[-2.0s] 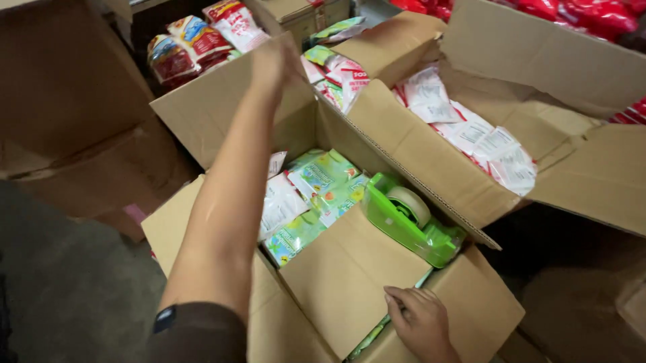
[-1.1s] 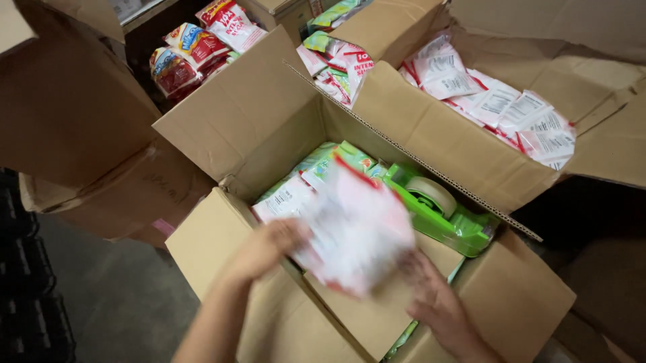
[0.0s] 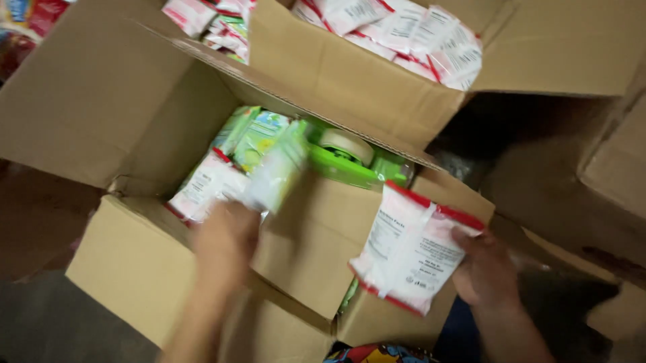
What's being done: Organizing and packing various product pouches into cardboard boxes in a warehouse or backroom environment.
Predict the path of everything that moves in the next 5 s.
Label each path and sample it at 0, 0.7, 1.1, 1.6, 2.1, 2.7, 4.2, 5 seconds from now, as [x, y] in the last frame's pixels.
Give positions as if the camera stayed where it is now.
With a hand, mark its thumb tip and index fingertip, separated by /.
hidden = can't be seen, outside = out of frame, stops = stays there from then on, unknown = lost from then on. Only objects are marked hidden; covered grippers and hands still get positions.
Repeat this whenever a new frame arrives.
white and red sugar pouch: [414, 247] [321, 231] [315, 223] [322, 234] [344, 256] [344, 259] [350, 266] [383, 285]
green cucumber lemonade pouch: [277, 169] [328, 187] [355, 196] [374, 224] [399, 241] [399, 248] [395, 242] [368, 243]
left hand: [253, 232]/[252, 231] [292, 228]/[267, 203] [330, 286]/[326, 219] [327, 277]/[331, 230] [369, 309]/[355, 251] [380, 320]/[351, 258] [362, 331]/[348, 263] [386, 315]/[372, 244]
right hand: [454, 240]/[449, 221] [346, 271]/[319, 226] [359, 239]/[332, 216] [401, 138]/[396, 130] [380, 141]/[382, 155] [429, 167]/[435, 166] [383, 273]/[417, 210] [405, 237]/[411, 213]

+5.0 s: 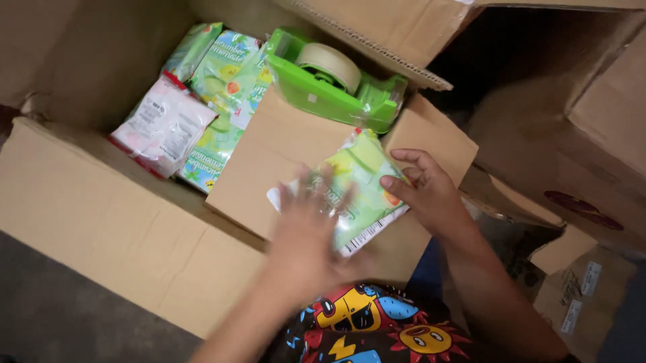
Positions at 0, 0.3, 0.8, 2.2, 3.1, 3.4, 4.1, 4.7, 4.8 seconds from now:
white and red sugar pouch: [361, 230] [381, 224] [392, 213] hidden [324, 209] [294, 143] outside hidden hidden
green cucumber lemonade pouch: [345, 190] [350, 191] [356, 188] [355, 189] [310, 186] [286, 121] outside stops
white and red sugar pouch: [163, 125] [163, 125] [163, 125] [163, 125] [163, 125] [163, 125] [163, 125] [194, 84] [187, 110]
left hand: [364, 258]/[353, 184] [367, 250]/[359, 201] [365, 248]/[358, 199] [356, 250]/[358, 204] [311, 259]/[302, 215] unknown
right hand: [386, 182]/[392, 158] [389, 156]/[391, 134] [378, 62]/[385, 91] [379, 227]/[389, 243] [382, 184]/[376, 180] [358, 191]/[363, 193] [377, 198]/[385, 203] [391, 192]/[397, 197] [387, 190]/[391, 193]

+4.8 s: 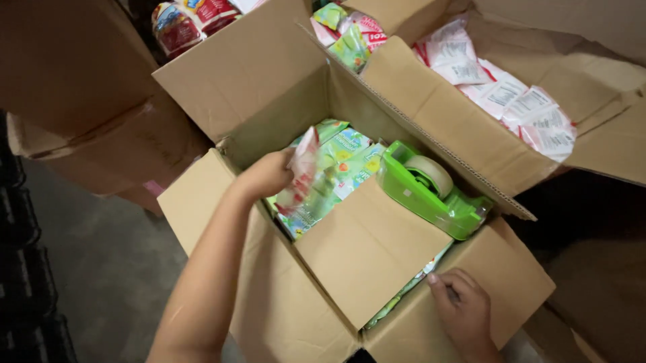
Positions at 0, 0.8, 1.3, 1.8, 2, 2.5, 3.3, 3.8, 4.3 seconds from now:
white and red sugar pouch: [301, 169] [421, 297] [397, 296] [527, 279] [358, 250] [329, 237] [351, 248] [381, 264] [384, 269]
green cucumber lemonade pouch: hidden [282, 168] [271, 169] [355, 252] [321, 267] [369, 275] [403, 272] [433, 282] [438, 282]
left hand: [293, 178]/[302, 158] [286, 182]/[276, 170] [275, 171]/[274, 172] [318, 231]/[328, 219] [306, 225]/[310, 217] [334, 277]/[347, 235] [348, 288]/[357, 254] [380, 315]/[384, 274] [385, 332]/[389, 282]
right hand: [431, 277]/[434, 281] [473, 297]/[478, 282] [447, 329]/[418, 293] [443, 351]/[419, 321] [398, 306]/[374, 277] [381, 290]/[352, 250] [453, 208]/[447, 200] [448, 184]/[447, 199] [489, 222]/[488, 224]

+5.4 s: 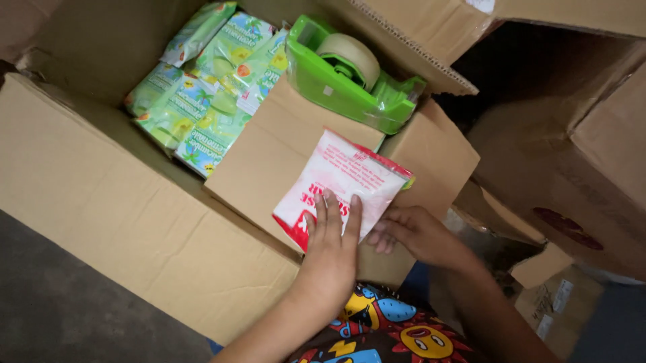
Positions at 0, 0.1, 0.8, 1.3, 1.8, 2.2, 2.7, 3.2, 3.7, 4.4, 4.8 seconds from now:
white and red sugar pouch: [341, 194] [342, 196] [383, 238] [392, 220] [396, 215] [397, 216] [396, 224] hidden hidden [316, 181] [315, 156]
green cucumber lemonade pouch: [407, 182] [403, 177] [354, 195] [363, 187] [365, 186] [366, 187] [362, 195] [363, 189] [359, 190] [292, 165] [323, 192]
left hand: [347, 244]/[353, 199] [345, 249]/[352, 199] [316, 203]/[316, 180] [368, 248]/[365, 193] [362, 244]/[364, 192] [372, 248]/[366, 196] [369, 249]/[365, 198] [371, 245]/[365, 198] [362, 253]/[371, 197] [317, 223]/[312, 190] [229, 163]/[207, 136]
right hand: [381, 225]/[373, 235] [376, 220]/[370, 231] [395, 174]/[394, 152] [425, 80]/[415, 74] [389, 76]/[388, 84] [439, 102]/[434, 106] [464, 113]/[469, 109] [386, 235]/[411, 185] [400, 231]/[428, 181] [371, 172]/[376, 142] [330, 199]/[324, 181]

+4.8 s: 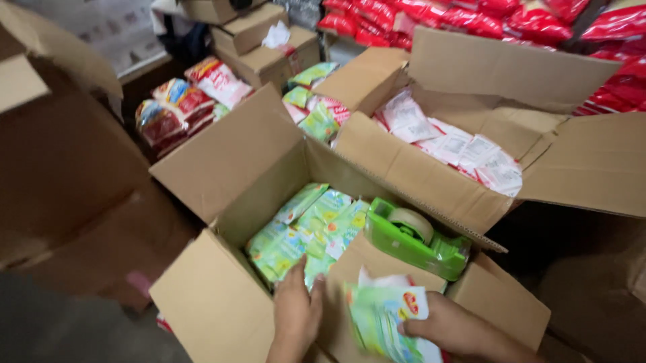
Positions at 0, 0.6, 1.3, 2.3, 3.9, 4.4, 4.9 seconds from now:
white and red sugar pouch: [389, 282] [332, 63] hidden hidden hidden hidden hidden
green cucumber lemonade pouch: [389, 321] [328, 33] [298, 82] stops
bunch of white and red sugar pouches: hidden hidden [445, 145] [455, 149] [278, 233] stops
white and red sugar pouch: hidden hidden hidden hidden [448, 131] [430, 53] [274, 226]
left hand: [322, 280]/[309, 257] [305, 262]/[297, 249] [308, 274]/[304, 266] [313, 254]/[310, 245] unknown
right hand: [401, 321]/[395, 305] [353, 34]/[346, 41] [434, 137]/[424, 129] [437, 170]/[439, 162] [460, 149]/[449, 137] [449, 83]/[446, 70] [377, 95]/[373, 67]

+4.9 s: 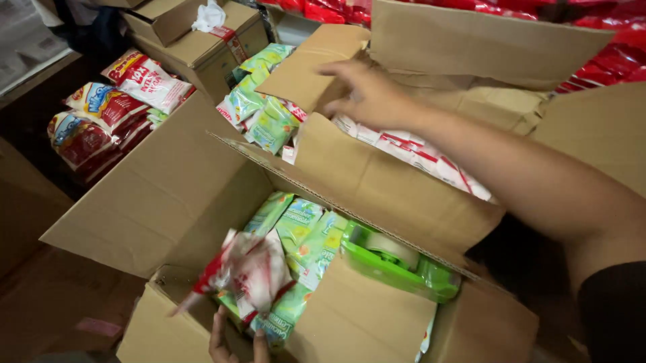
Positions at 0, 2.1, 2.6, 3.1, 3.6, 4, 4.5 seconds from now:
bunch of white and red sugar pouches: hidden hidden [243, 270] [243, 270] [243, 270] [243, 270] [249, 252]
green cucumber lemonade pouch: [319, 247] [319, 247] [319, 247] [325, 243] [322, 316] [339, 362] [343, 357]
left hand: [259, 329]/[218, 319] [245, 348]/[200, 333] outside/[185, 359] [247, 357]/[196, 346] [253, 347]/[208, 337] [258, 320]/[220, 305] [256, 237]/[248, 226]

